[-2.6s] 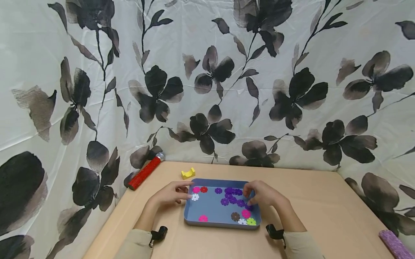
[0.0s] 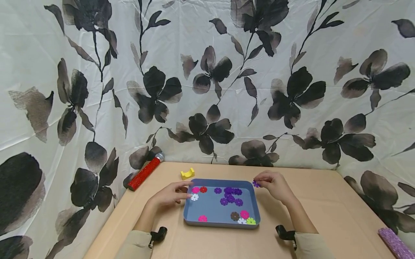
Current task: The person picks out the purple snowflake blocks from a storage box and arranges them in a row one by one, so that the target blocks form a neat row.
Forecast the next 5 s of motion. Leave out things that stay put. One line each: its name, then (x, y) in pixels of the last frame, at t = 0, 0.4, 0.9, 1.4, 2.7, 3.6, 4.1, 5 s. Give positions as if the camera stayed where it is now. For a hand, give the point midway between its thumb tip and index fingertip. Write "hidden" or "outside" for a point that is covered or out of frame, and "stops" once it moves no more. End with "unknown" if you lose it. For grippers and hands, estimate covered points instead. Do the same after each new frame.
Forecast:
purple snowflake block: (256, 184) (262, 184) (262, 195) (264, 198) stops
purple snowflake block: (239, 202) (239, 202) (239, 202) (239, 202) (239, 202) (238, 202) (238, 203) (250, 187)
right hand: (256, 182) (261, 184) (261, 196) (261, 202) (243, 190) (237, 204) (237, 205) (249, 188)

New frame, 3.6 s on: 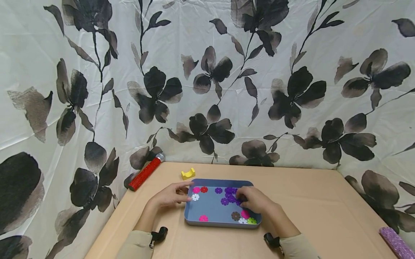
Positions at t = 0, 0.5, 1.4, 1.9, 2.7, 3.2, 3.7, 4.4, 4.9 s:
purple snowflake block: (239, 202) (239, 203) (251, 187) (266, 188) (273, 198) (270, 199) stops
right hand: (238, 204) (238, 205) (250, 188) (266, 190) (272, 201) (269, 203) (264, 186) (242, 188) (233, 195)

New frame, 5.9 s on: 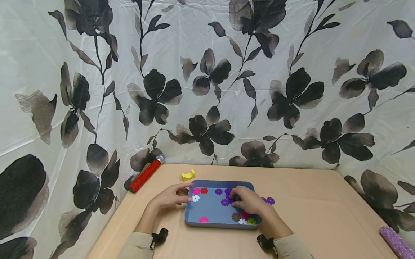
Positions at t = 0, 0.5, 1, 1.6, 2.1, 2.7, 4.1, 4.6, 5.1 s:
purple snowflake block: (231, 201) (231, 202) (232, 203) (239, 196) (245, 192) (263, 188) (279, 200) stops
right hand: (230, 203) (231, 204) (231, 204) (237, 197) (243, 193) (262, 190) (279, 203) (278, 200) (265, 184)

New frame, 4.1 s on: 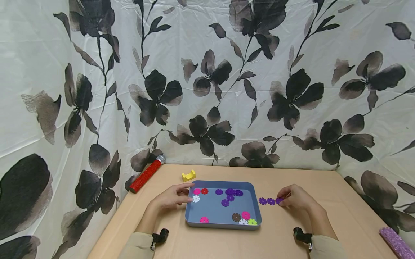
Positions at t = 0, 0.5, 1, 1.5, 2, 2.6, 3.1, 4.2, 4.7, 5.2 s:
purple snowflake block: (239, 193) (239, 193) (239, 193) (239, 193) (239, 193) (238, 194) (238, 196) (244, 193) (259, 188) (270, 187)
right hand: (279, 203) (278, 200) (265, 184) (246, 186) (237, 192) (236, 199) (236, 202) (242, 195) (258, 188) (271, 187)

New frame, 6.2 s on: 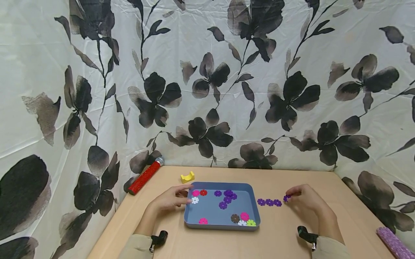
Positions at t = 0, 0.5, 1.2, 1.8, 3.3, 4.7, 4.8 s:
purple snowflake block: (222, 205) (222, 205) (222, 205) (222, 205) (223, 206) (214, 207) (214, 207)
right hand: (288, 199) (287, 204) (285, 201) (268, 180) (219, 200) (222, 210) (220, 210)

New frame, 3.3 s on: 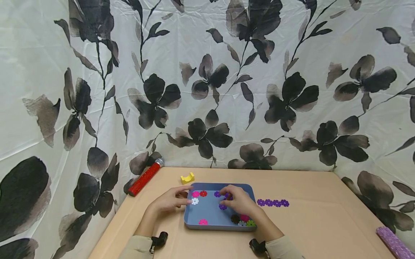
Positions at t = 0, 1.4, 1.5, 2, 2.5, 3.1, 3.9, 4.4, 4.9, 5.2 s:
purple snowflake block: (222, 206) (214, 208) (214, 208) (214, 209) (214, 213) (217, 211) (222, 210) (235, 197) (261, 188) (270, 186)
right hand: (219, 200) (221, 211) (220, 211) (212, 213) (214, 215) (217, 212) (220, 213) (235, 199) (261, 188) (270, 186)

